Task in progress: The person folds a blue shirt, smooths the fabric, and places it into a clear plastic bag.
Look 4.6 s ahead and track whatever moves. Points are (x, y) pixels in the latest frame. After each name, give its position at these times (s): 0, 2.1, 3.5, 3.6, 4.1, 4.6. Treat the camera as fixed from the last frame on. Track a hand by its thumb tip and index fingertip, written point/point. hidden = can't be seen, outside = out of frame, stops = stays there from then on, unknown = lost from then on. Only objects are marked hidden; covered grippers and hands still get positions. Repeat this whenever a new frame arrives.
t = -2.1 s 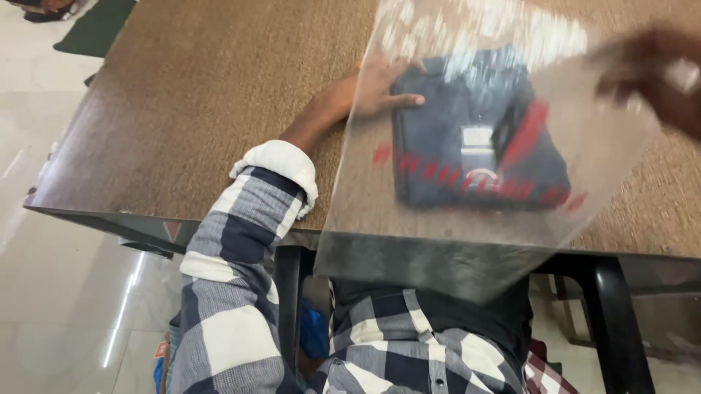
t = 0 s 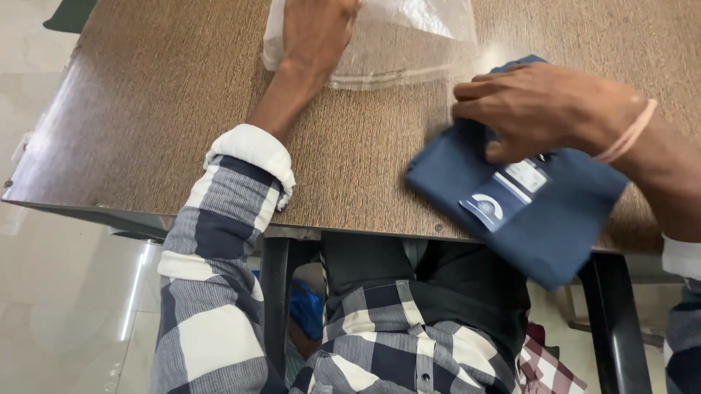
folded blue shirt: (520, 181) (435, 87) (452, 29) (435, 38) (429, 51) (456, 41)
clear plastic bag with red print: (378, 38) (433, 18) (405, 37) (404, 36) (430, 38) (462, 44)
right hand: (498, 146)/(461, 109) (476, 67)/(500, 37) (514, 31)/(519, 10) (491, 45)/(492, 20) (470, 79)/(447, 47) (479, 58)/(471, 25)

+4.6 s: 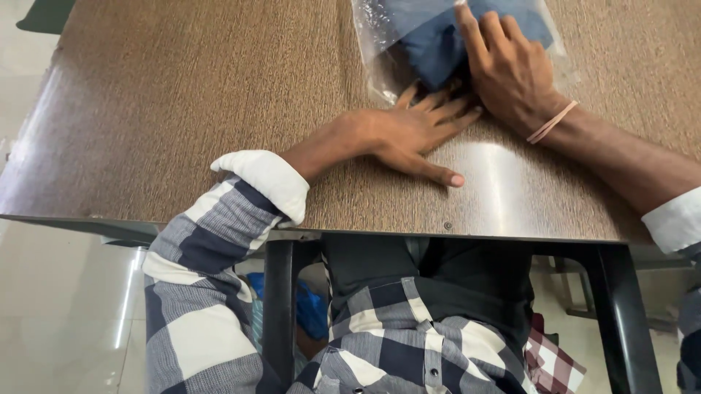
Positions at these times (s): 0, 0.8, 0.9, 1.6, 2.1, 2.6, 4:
folded blue shirt: (455, 35) (427, 15) (429, 14) (437, 25) (469, 16) (453, 19) (469, 89)
clear plastic bag with red print: (460, 38) (452, 43) (455, 41) (454, 44) (458, 43) (459, 44) (474, 121)
left hand: (454, 182)/(468, 111) (452, 191)/(475, 113) (452, 191)/(475, 112) (464, 184)/(482, 124) (473, 127)/(484, 73) (411, 53)/(413, 28) (415, 59)/(401, 6)
right hand: (477, 52)/(468, 19) (454, 63)/(473, 42) (456, 49)/(460, 14) (451, 59)/(458, 28) (439, 106)/(434, 96) (501, 22)/(505, 19) (477, 68)/(471, 18)

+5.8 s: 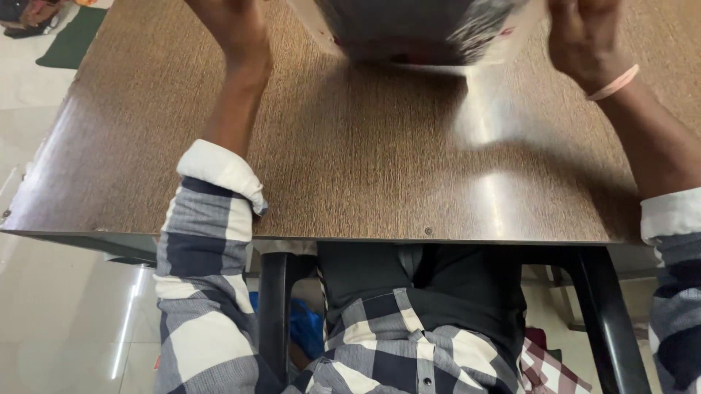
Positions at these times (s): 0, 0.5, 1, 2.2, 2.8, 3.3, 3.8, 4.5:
folded blue shirt: (416, 27) (438, 94) (436, 146) (442, 128) (441, 32) (404, 34) (419, 55) (422, 58)
clear plastic bag with red print: (416, 30) (431, 88) (439, 127) (442, 118) (444, 34) (422, 34) (429, 79) (432, 60)
right hand: outside/(552, 5) outside/(529, 8) (513, 55)/(523, 70) outside/(552, 11) outside/(525, 10) (525, 31)/(529, 36) (538, 87)/(523, 79) (528, 70)/(527, 77)

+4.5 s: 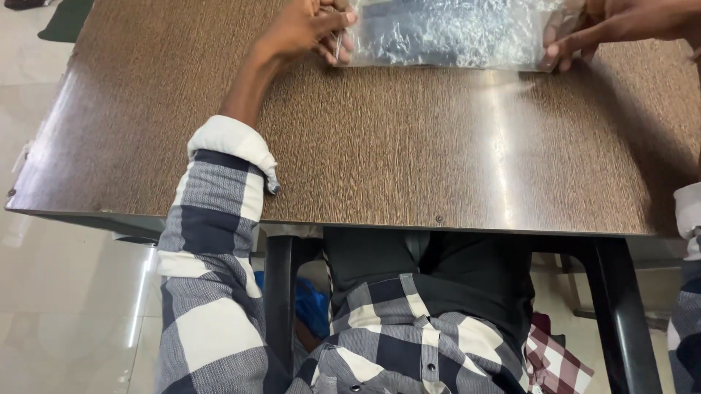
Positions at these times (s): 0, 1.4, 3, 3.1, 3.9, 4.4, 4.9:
folded blue shirt: (438, 31) (438, 22) (477, 57) (465, 70) (453, 91) stops
clear plastic bag with red print: (449, 33) (447, 24) (485, 57) (477, 70) (460, 92) stops
left hand: (348, 13)/(352, 19) (390, 44)/(398, 13) outside outside (370, 34)/(355, 51) (359, 26)/(349, 49) (381, 15)/outside
right hand: (555, 45)/(552, 53) (525, 95)/(507, 31) unknown

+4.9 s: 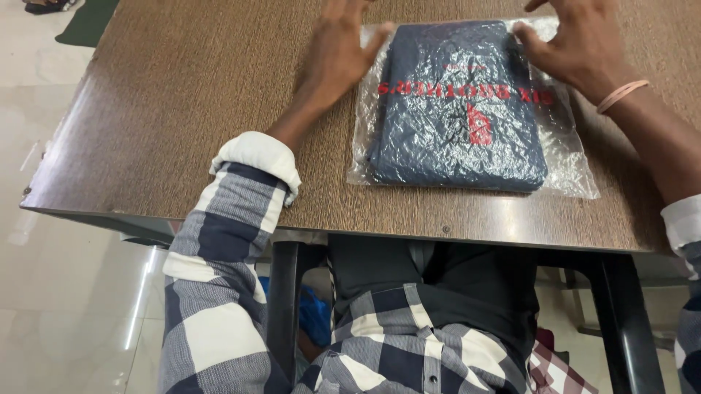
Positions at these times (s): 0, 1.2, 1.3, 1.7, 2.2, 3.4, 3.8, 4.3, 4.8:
left hand: (389, 28)/outside (422, 81)/(410, 34) (422, 81)/(410, 34) (420, 79)/(410, 35) (416, 70)/(411, 34) stops
right hand: (520, 33)/(539, 17) (473, 76)/(486, 30) stops

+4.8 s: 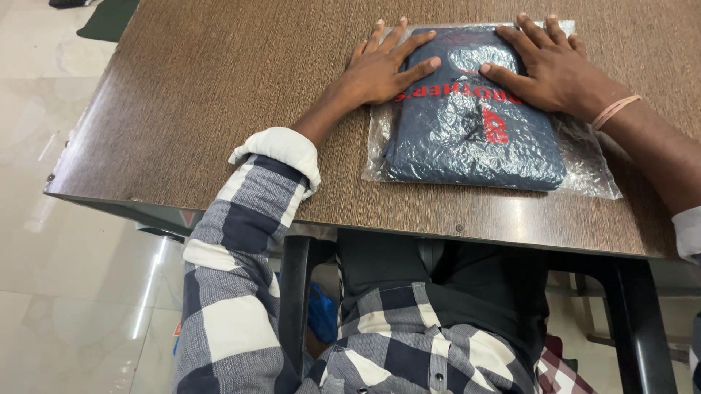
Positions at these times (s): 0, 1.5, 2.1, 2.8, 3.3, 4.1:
folded blue shirt: (473, 109) (473, 109) (464, 90) (454, 83) stops
clear plastic bag with red print: (484, 109) (484, 109) (477, 93) (451, 91) stops
right hand: (492, 77)/(505, 31) (491, 77)/(503, 30) (543, 32)/(579, 59) (486, 73)/(490, 45) (482, 81)/(479, 31) (487, 86)/(481, 37)

